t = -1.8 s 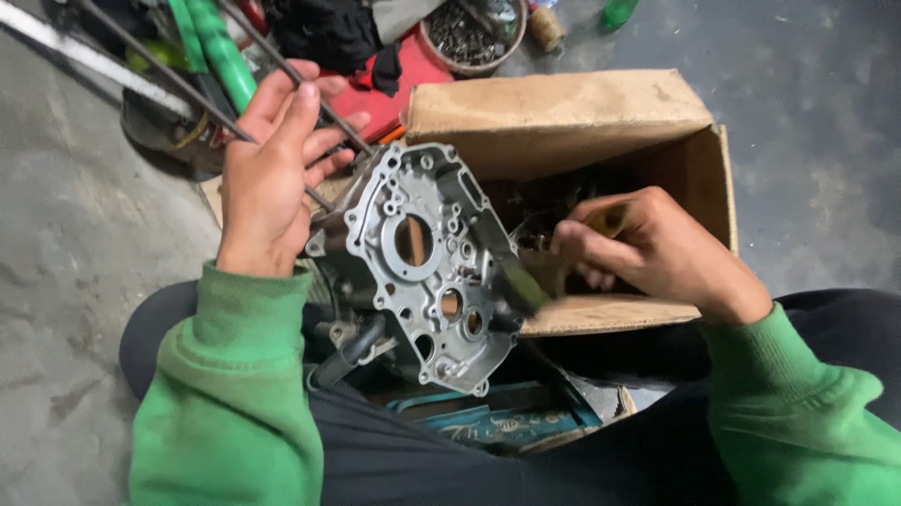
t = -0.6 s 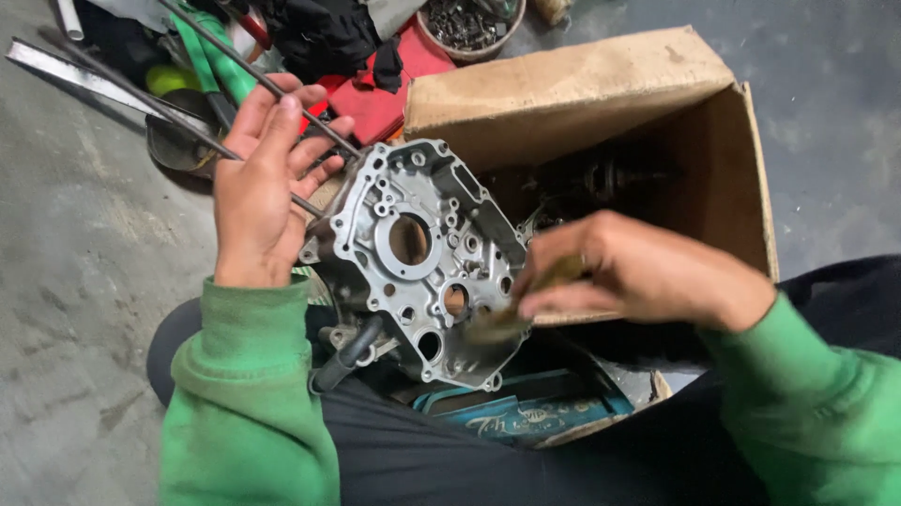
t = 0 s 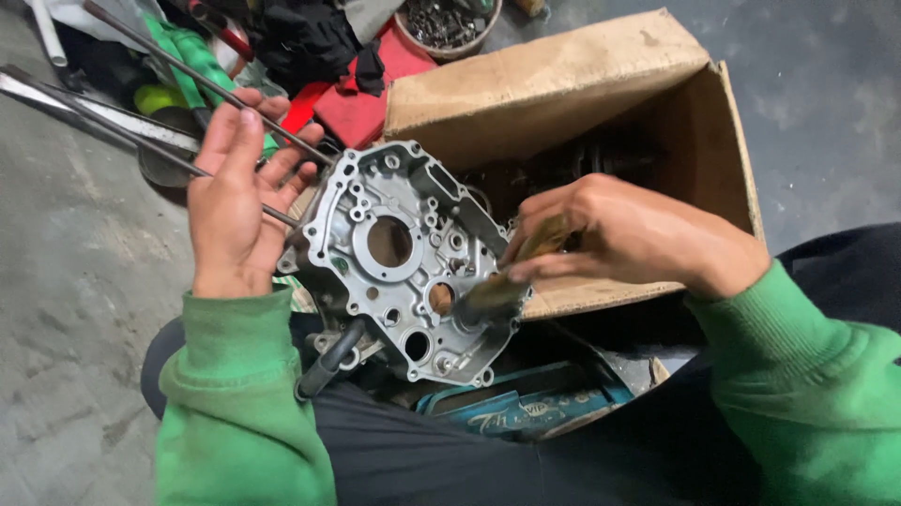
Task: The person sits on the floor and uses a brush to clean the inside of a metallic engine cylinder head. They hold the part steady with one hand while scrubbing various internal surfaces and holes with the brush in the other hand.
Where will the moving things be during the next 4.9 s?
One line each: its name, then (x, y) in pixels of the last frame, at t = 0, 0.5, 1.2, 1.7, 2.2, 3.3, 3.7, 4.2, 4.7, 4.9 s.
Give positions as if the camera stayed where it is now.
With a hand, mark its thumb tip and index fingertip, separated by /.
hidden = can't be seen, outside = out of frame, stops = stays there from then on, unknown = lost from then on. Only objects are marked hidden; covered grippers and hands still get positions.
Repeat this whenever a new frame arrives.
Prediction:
silver engine casing with two long studs: (408, 264) (407, 263) (409, 262) (409, 262) (416, 264) (412, 265) (396, 267) (391, 274) (384, 283) (391, 276)
wooden-handled paintbrush: (518, 267) (524, 255) (523, 256) (509, 248) (521, 237) (532, 203) (513, 226) (487, 239) (502, 219) (507, 240)
left hand: (253, 114)/(261, 104) (253, 112)/(262, 95) (256, 110)/(267, 98) (260, 112)/(269, 106) (272, 102)/(281, 100) (256, 119)/(262, 110) (250, 109)/(260, 100) (256, 107)/(275, 96) (253, 106)/(271, 120) (254, 105)/(266, 126)
right hand: (519, 286)/(510, 276) (537, 268)/(519, 262) (520, 270)/(514, 261) (483, 241)/(544, 238) (511, 194)/(539, 224) (513, 166)/(531, 213) (498, 193)/(506, 228) (486, 226)/(476, 232) (508, 203)/(498, 204) (508, 214)/(503, 228)

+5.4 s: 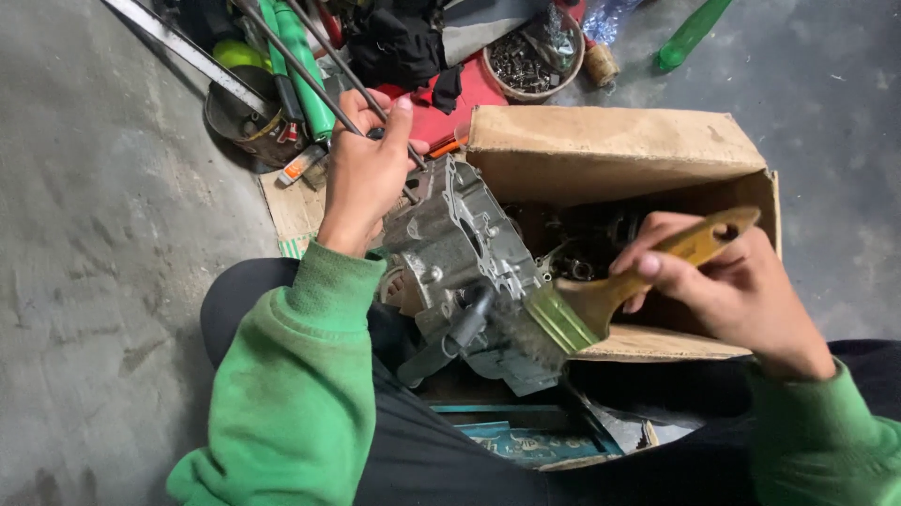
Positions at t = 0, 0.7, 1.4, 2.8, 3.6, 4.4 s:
silver engine casing with two long studs: (465, 274) (472, 271) (475, 270) (500, 266) (488, 292) (527, 302)
wooden-handled paintbrush: (626, 284) (659, 267) (617, 241) (665, 245) (648, 208) (689, 194)
left hand: (404, 101)/(393, 109) (405, 104)/(394, 108) (414, 104)/(401, 107) (445, 117)/(404, 104) (426, 171)/(411, 123) (431, 206)/(450, 98)
right hand: (639, 266)/(614, 276) (675, 230)/(647, 247) (627, 229)/(611, 233) (702, 229)/(680, 215) (656, 224)/(655, 196) (707, 209)/(684, 180)

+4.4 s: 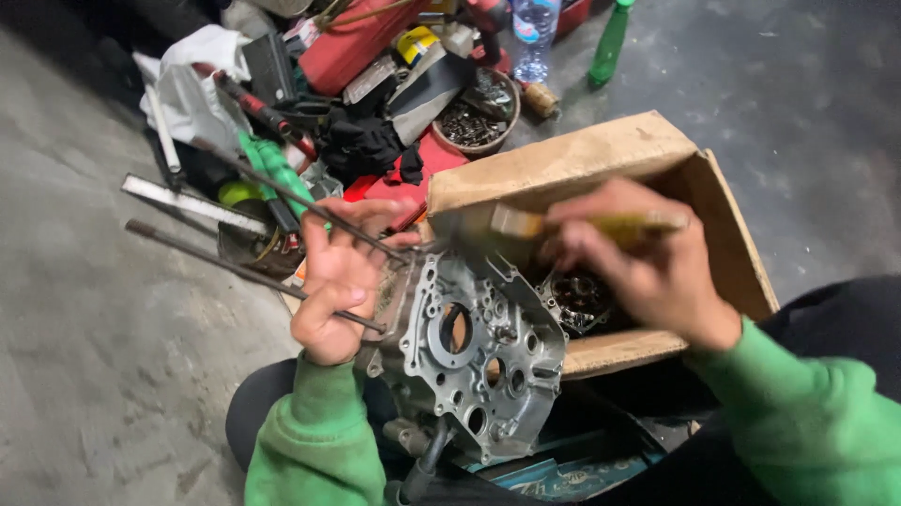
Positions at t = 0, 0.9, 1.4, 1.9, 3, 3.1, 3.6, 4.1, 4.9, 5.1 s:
silver engine casing with two long studs: (462, 351) (470, 349) (461, 344) (441, 337) (458, 333) stops
wooden-handled paintbrush: (556, 228) (581, 211) (569, 214) (525, 263) (529, 283) (511, 316) (515, 324) (531, 281) (568, 298) (560, 289)
left hand: (360, 297)/(349, 214) (363, 266)/(357, 198) (364, 265)/(351, 190) (369, 244)/(355, 183) (363, 251)/(347, 180) (365, 246)/(353, 178) (358, 254)/(339, 180) (359, 252)/(342, 179) (354, 255)/(334, 181) (351, 253)/(332, 179)
right hand: (570, 237)/(552, 217) (598, 196)/(580, 196) (597, 205)/(566, 197) (550, 251)/(524, 246) (534, 292)/(536, 290) (497, 368)/(518, 352) (509, 341)/(512, 350) (536, 301)/(523, 295) (545, 283)/(584, 315) (551, 273)/(577, 304)

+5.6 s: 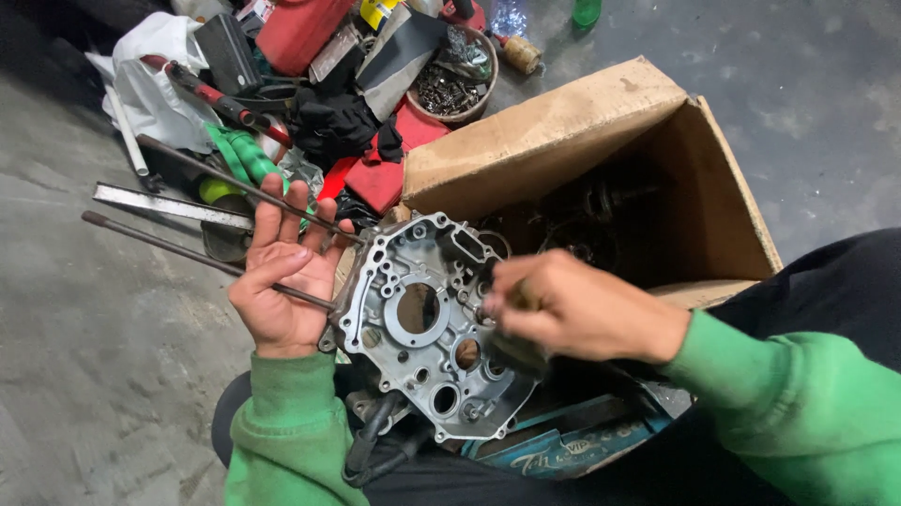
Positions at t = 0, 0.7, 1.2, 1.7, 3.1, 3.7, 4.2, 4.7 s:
wooden-handled paintbrush: (518, 320) (494, 332) (515, 298) (562, 266) (551, 234) (551, 239) (563, 258) (547, 250)
right hand: (490, 313)/(542, 340) (482, 332)/(503, 351) (499, 308)/(524, 320) (533, 261)/(572, 288) (542, 217)/(564, 253) (537, 235)/(563, 264) (539, 252)/(558, 273) (525, 238)/(552, 268)

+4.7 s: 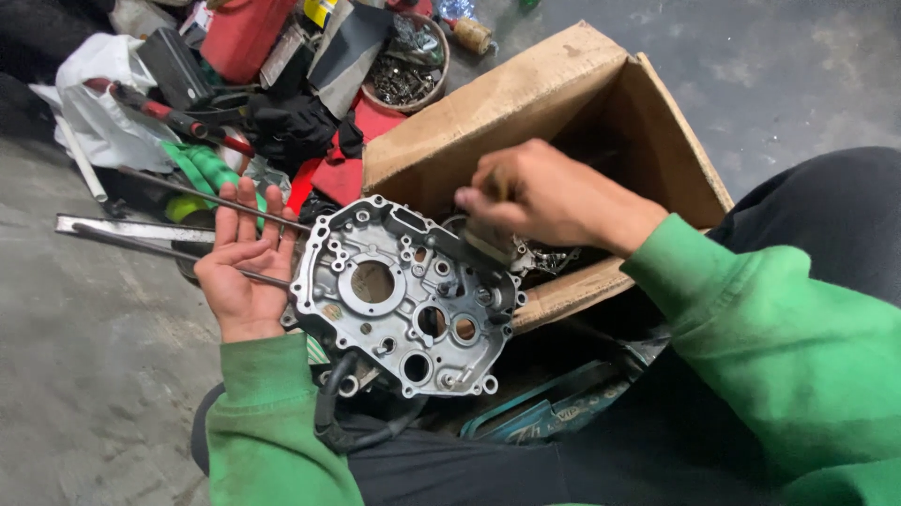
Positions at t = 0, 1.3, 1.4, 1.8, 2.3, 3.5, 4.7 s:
silver engine casing with two long studs: (400, 299) (403, 283) stops
wooden-handled paintbrush: (490, 218) (528, 278) (521, 301) (521, 268) (520, 271) (483, 309) (492, 282)
left hand: (265, 248)/(233, 182) (287, 212)/(274, 156) (286, 215)/(271, 158) (285, 211)/(276, 153) (273, 202)/(274, 175) (243, 187)/(285, 171) (244, 186)/(278, 175)
right hand: (466, 208)/(498, 235) (520, 242)/(529, 280) (513, 251)/(524, 295) (516, 235)/(527, 264) (507, 238)/(521, 266) (494, 319)/(479, 304) (494, 296)/(486, 280)

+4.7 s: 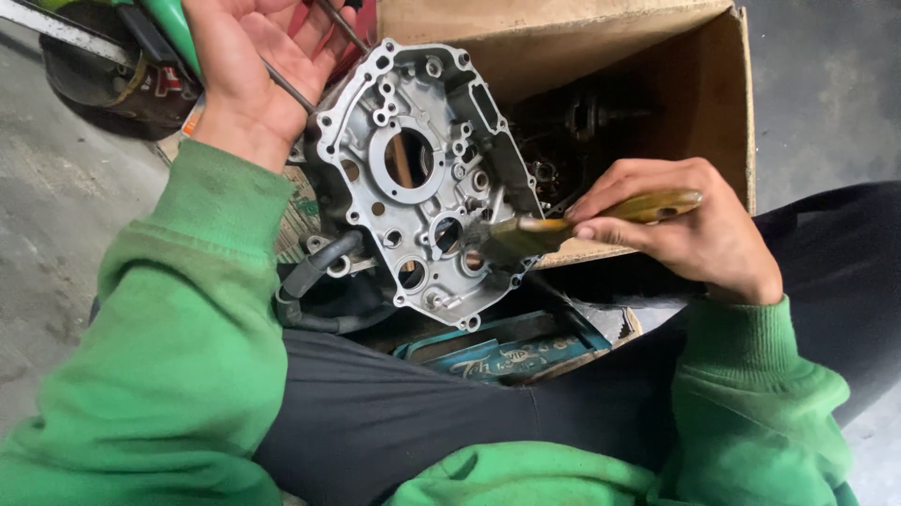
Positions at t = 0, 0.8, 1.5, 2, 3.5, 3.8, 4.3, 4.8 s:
silver engine casing with two long studs: (425, 186) (426, 186) (424, 185) (422, 186) (415, 185) (417, 183) (420, 182) (420, 161)
wooden-handled paintbrush: (577, 225) (611, 170) (566, 219) (569, 218) (548, 235) (544, 244) (529, 238) (511, 201)
left hand: outside outside (280, 10)/outside (281, 10)/outside (276, 8)/outside (278, 8)/outside outside outside
right hand: (575, 241)/(568, 219) (615, 154)/(625, 160) (549, 201)/(568, 225) (558, 192)/(564, 225) (570, 175)/(552, 219) (561, 181)/(550, 228) (553, 182)/(542, 219) (548, 180)/(513, 192)

